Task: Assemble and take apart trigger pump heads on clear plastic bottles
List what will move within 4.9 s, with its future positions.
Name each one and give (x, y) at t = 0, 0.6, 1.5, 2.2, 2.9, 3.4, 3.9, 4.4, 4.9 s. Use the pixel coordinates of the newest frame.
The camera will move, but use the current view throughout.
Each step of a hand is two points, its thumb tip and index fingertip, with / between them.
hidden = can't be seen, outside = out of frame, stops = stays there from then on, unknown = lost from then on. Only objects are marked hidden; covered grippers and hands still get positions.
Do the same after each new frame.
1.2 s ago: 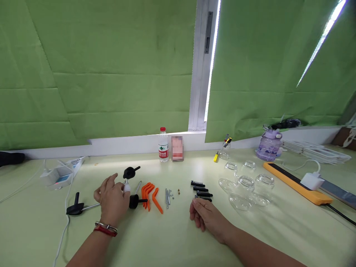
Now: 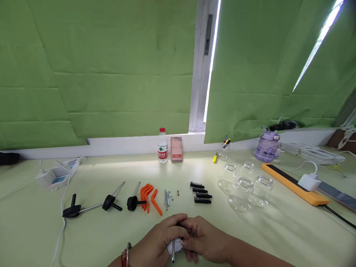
black pump head with metal rod: (174, 242) (164, 229) (160, 224) (158, 219) (160, 222) (161, 220) (160, 217) stops
small metal nut: (179, 194) (179, 194) hidden (190, 209) (189, 213) (190, 212) stops
left hand: (182, 244)/(192, 242) (174, 229)/(163, 238) (171, 229)/(164, 232) (167, 228)/(163, 229) (171, 232)/(167, 232) (170, 233)/(168, 221) (171, 224)/(168, 221) (172, 222)/(169, 224) (171, 220)/(169, 222)
right hand: (180, 244)/(176, 244) (182, 199)/(178, 195) (188, 205)/(187, 212) (191, 211)/(191, 208) (190, 215)/(188, 213) (191, 213)/(190, 212) (190, 209)/(192, 215) (190, 206)/(194, 219) (190, 204)/(194, 218)

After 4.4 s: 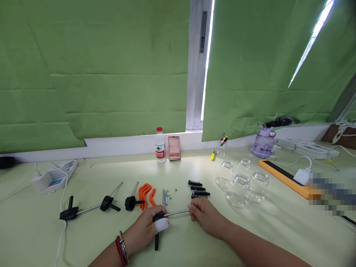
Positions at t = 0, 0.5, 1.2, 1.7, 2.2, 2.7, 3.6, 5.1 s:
right hand: (188, 204)/(193, 217) (188, 202)/(192, 215) (187, 201)/(193, 217) (188, 204)/(191, 209) (188, 202)/(191, 215) (188, 203)/(191, 211) (188, 203)/(191, 217) (188, 209)/(191, 212)

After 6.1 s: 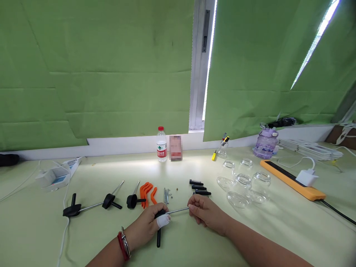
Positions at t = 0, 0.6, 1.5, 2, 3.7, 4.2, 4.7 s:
black pump head with metal rod: (161, 214) (161, 213) (161, 215) (115, 187) (101, 199) stops
black pump head with metal rod: (74, 210) (74, 210) (74, 210) (74, 210) hidden (83, 193) (152, 194)
left hand: (171, 216)/(169, 219) (171, 215)/(168, 219) (171, 219)/(169, 221) (118, 184)/(116, 189) unknown

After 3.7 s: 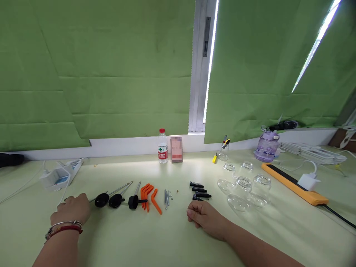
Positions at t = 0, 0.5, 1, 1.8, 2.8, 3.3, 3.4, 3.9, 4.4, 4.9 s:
black pump head with metal rod: hidden (85, 193) (153, 194) (160, 221) stops
small metal nut: (177, 191) (177, 191) (177, 191) hidden (191, 209) (190, 209) (190, 209) (190, 212) (191, 212) (192, 214)
right hand: (188, 211)/(191, 219) (188, 212)/(191, 219) (189, 215)/(187, 216) (179, 190)/(180, 194) (193, 210)/(193, 208) (190, 209)/(191, 208) (190, 209)/(191, 208) (191, 211)/(191, 210) (190, 210)/(192, 213) (190, 207)/(194, 220)

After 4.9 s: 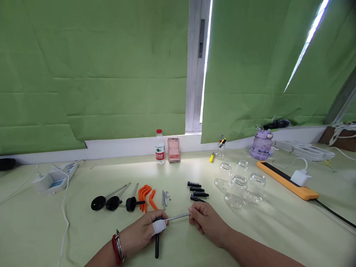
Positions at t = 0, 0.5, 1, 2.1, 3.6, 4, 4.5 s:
left hand: (170, 221)/(168, 227) (169, 218)/(167, 227) (170, 220)/(167, 228) (169, 238)/(167, 230) stops

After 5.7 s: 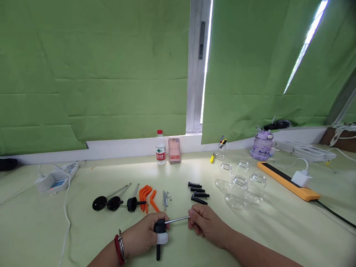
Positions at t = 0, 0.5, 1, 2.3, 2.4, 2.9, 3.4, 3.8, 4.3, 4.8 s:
black pump head with metal rod: (161, 225) (161, 225) (161, 226) (139, 200) (127, 192) (113, 193) (116, 196) (117, 198) stops
left hand: (171, 240)/(168, 232) (170, 241)/(168, 232) (169, 241)/(168, 232) (149, 202)/(147, 201) (137, 190)/(133, 191) (118, 194)/(116, 199) (117, 202)/(117, 203) (118, 203)/(118, 203) stops

